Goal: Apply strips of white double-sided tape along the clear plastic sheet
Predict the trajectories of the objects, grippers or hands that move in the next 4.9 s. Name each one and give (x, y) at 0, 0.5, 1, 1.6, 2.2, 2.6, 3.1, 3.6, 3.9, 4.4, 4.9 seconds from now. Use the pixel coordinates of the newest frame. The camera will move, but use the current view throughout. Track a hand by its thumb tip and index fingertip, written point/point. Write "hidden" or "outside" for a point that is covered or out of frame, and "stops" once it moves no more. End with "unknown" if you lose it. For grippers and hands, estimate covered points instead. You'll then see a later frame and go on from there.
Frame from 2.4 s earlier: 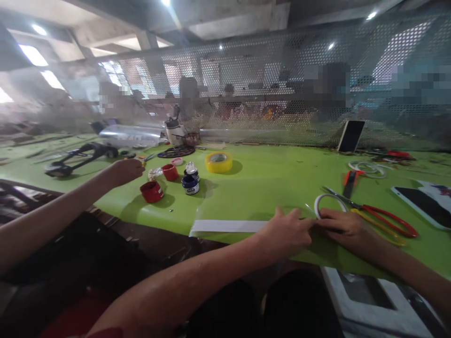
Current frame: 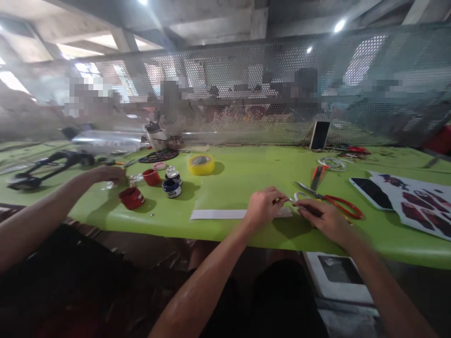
left hand: (289, 200)/(286, 198) (292, 203)/(289, 196) (292, 203)/(289, 195) (292, 207)/(289, 198) (293, 212)/(289, 203) (292, 209)/(289, 201) (287, 205)/(283, 197) (287, 201)/(283, 194) stops

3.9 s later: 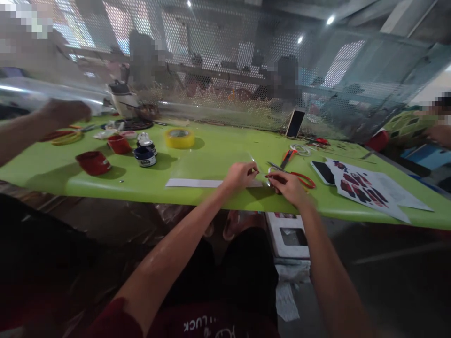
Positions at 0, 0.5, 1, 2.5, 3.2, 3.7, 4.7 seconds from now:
white double-sided tape roll: (271, 177) (271, 177) (271, 176) (266, 176) (210, 165) (201, 165) (192, 168)
left hand: (259, 174)/(256, 169) (259, 174)/(256, 170) (259, 174)/(257, 170) (258, 179)/(253, 179) (172, 171)/(171, 176) (169, 169)/(170, 174) (169, 169)/(172, 173)
right hand: (269, 180)/(266, 177) (268, 180)/(265, 178) (268, 180)/(266, 177) (264, 176)/(263, 176) (193, 171)/(195, 176) (184, 170)/(183, 171) (179, 172)/(182, 173)

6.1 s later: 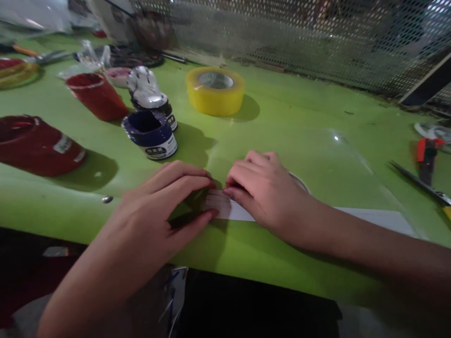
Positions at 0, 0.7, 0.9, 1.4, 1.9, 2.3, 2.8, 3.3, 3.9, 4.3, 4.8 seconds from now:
white double-sided tape roll: (290, 185) (290, 185) (289, 184) (288, 184) (287, 182) (286, 183) (286, 183) hidden hidden hidden (283, 196)
left hand: (207, 205)/(216, 189) (206, 204)/(217, 191) (205, 204)/(218, 193) (207, 206)/(218, 201) (207, 204)/(220, 193) (208, 203)/(216, 194) (206, 208)/(216, 209) (212, 206)/(215, 211) (205, 201)/(212, 200) (208, 206)/(207, 216) (207, 205)/(218, 204)
right hand: (223, 185)/(231, 193) (222, 185)/(228, 191) (222, 185)/(229, 192) (221, 187)/(229, 193) (222, 184)/(231, 193) (222, 188)/(230, 193) (223, 188)/(230, 193) (224, 189)/(232, 194) (223, 189)/(232, 195) (226, 191)/(238, 194) (260, 198)/(253, 188)

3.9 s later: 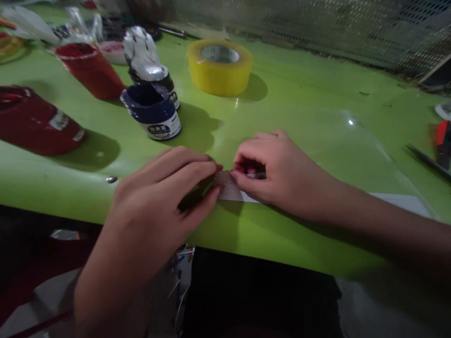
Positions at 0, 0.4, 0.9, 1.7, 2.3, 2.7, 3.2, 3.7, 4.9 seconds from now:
white double-sided tape roll: hidden hidden (298, 176) (313, 177) (319, 170) (320, 171) (324, 162) (318, 161) (313, 162)
left hand: (215, 181)/(222, 180) (218, 186)/(216, 197) (217, 185)/(228, 185) (259, 184)/(266, 181) (256, 183)/(262, 181) (255, 181)/(259, 181) (253, 180)/(257, 182) (252, 180)/(253, 187) (252, 181)/(252, 195)
right hand: (232, 171)/(241, 177) (235, 173)/(247, 176) (272, 179)/(264, 168) (309, 196)/(291, 181) (299, 189)/(285, 191) (293, 176)/(294, 190) (292, 180)/(302, 195) (286, 181)/(294, 192) (287, 184)/(289, 191)

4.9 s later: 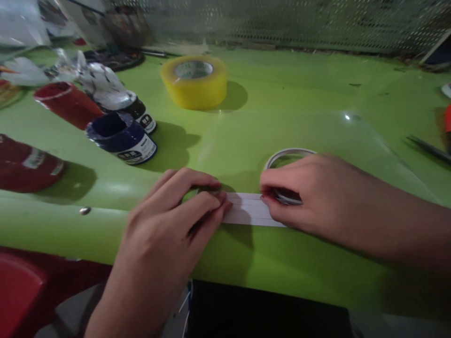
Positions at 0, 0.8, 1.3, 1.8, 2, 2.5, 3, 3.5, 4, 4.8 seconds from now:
white double-sided tape roll: (292, 169) (295, 171) (328, 176) (336, 179) (340, 181) (334, 179) (334, 178) (331, 178) (333, 180) (383, 184)
clear plastic sheet with white strip: (297, 161) (297, 161) (297, 161) (288, 164) (285, 166) (284, 166) (284, 166) (283, 167) (286, 178) (286, 178)
left hand: (222, 199)/(225, 214) (228, 210)/(237, 210) (221, 212)/(227, 211) (233, 217)/(227, 217) (263, 220)/(270, 204) (259, 215)/(261, 206) (259, 215)/(260, 208) (259, 218)/(266, 216) (220, 230)/(226, 209) (295, 237)/(299, 219)
right hand: (268, 196)/(271, 203) (274, 197)/(276, 204) (303, 196)/(293, 195) (308, 202)/(303, 211) (309, 198)/(310, 211) (304, 204)/(310, 214) (303, 204)/(308, 214) (303, 204)/(307, 214) (308, 207)/(310, 217) (342, 205)/(335, 205)

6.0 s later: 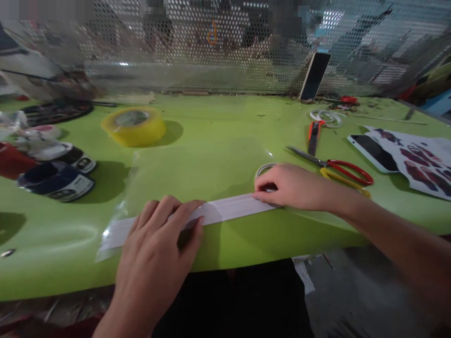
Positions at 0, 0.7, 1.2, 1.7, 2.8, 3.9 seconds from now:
white double-sided tape roll: (268, 175) (271, 180) (279, 177) (284, 185) (280, 182) (283, 187)
clear plastic sheet with white strip: (208, 185) (208, 185) (208, 185) (187, 196) (178, 194) (178, 194)
left hand: (198, 218)/(203, 204) (211, 220)/(227, 204) (235, 215)/(247, 199) (229, 221)/(232, 205) (229, 214)/(244, 210) (230, 231)/(235, 204)
right hand: (255, 195)/(265, 204) (253, 198)/(268, 200) (258, 196)/(277, 196) (266, 193)/(272, 198) (264, 200)/(281, 206) (263, 199)/(273, 206)

